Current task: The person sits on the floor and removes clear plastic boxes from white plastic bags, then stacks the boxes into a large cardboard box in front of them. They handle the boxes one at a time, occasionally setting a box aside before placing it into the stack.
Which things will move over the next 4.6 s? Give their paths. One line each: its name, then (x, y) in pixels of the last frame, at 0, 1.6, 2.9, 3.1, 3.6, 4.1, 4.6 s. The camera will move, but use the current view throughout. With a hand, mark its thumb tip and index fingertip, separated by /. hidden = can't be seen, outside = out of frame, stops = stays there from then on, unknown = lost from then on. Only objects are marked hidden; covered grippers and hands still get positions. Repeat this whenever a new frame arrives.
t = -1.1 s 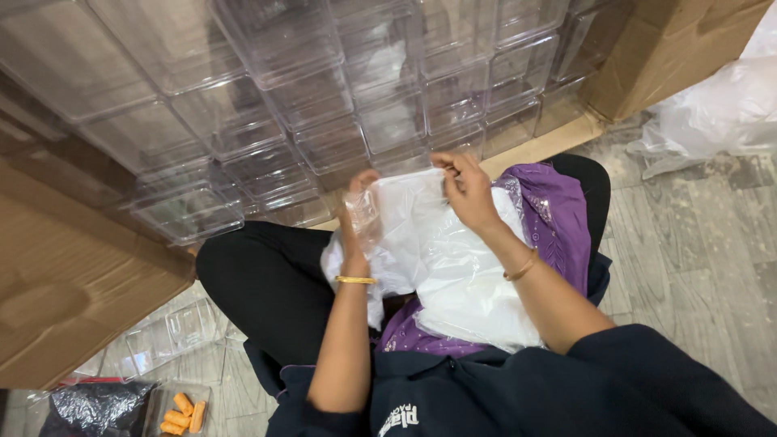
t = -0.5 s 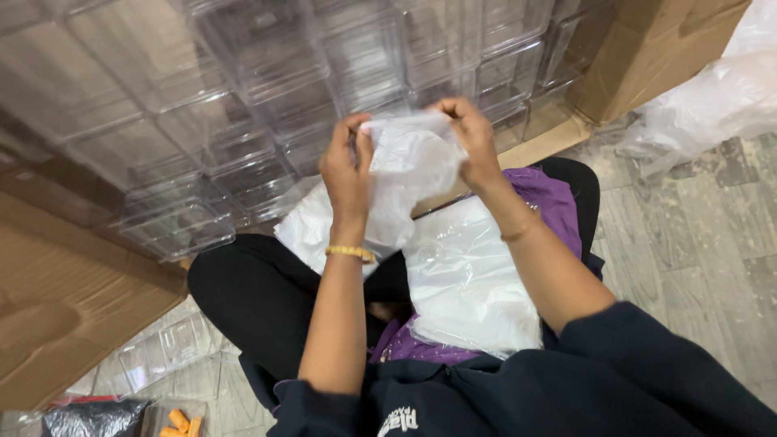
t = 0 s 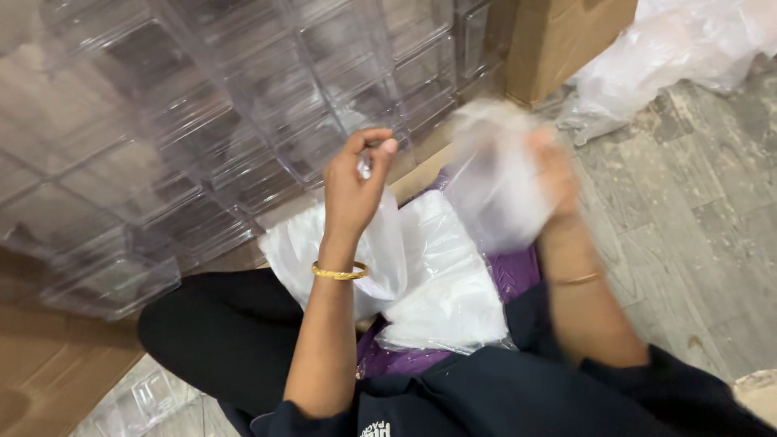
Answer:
bunch of white plastic bags: (328, 252) (337, 300) (139, 237) (111, 250) (102, 271) (255, 276) (259, 285)
translucent white plastic bag: (498, 176) (602, 93) (602, 93) (602, 93) (602, 93) (602, 93) hidden
translucent white plastic bag: hidden (359, 239) (111, 73) (149, 103) (332, 261) (691, 22) (598, 97)
left hand: (387, 144)/(383, 138) (318, 167)/(315, 167) outside (49, 47)/(42, 57) (220, 79)/(195, 74) (303, 153)/(302, 147) (298, 153)/(297, 138)
right hand: (543, 147)/(516, 139) (349, 153)/(343, 142) outside outside/(226, 2) (356, 190)/(337, 178) (750, 10)/(737, 10) (343, 257)/(305, 227)

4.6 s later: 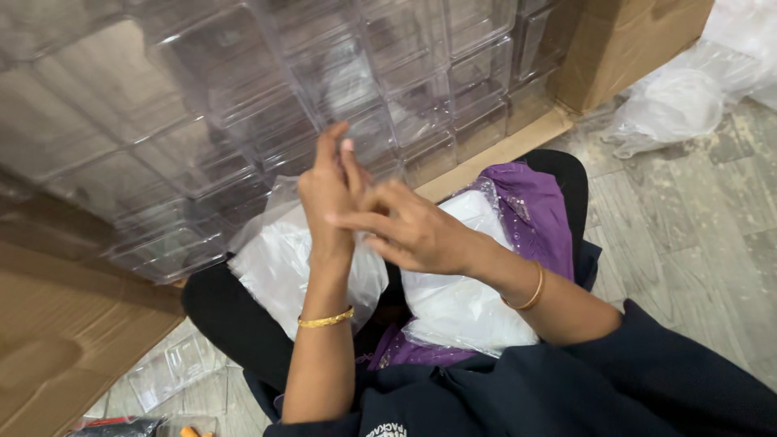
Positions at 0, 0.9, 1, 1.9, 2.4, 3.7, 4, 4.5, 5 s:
bunch of white plastic bags: (297, 267) (339, 310) (328, 328) (198, 245) (236, 251) (383, 307) (373, 319) (293, 361) (239, 344)
translucent white plastic bag: hidden (312, 258) (324, 280) (308, 159) (382, 241) (648, 126) stops
translucent white plastic bag: hidden hidden hidden hidden hidden (410, 269) (401, 273) (281, 275) (159, 297)
left hand: (347, 143)/(346, 128) (319, 188)/(334, 208) (278, 198)/(295, 221) (231, 102)/(232, 91) (343, 110)/(342, 111) (390, 206)/(390, 189) (378, 201)/(369, 196) (247, 261)/(256, 267) (162, 280)/(143, 278)
right hand: (379, 248)/(347, 215) (379, 187)/(372, 197) (384, 183)/(383, 204) (325, 59)/(318, 54) (405, 189)/(386, 182) (414, 212)/(413, 208) (411, 205)/(402, 195) (371, 205)/(362, 215) (219, 222)/(188, 210)

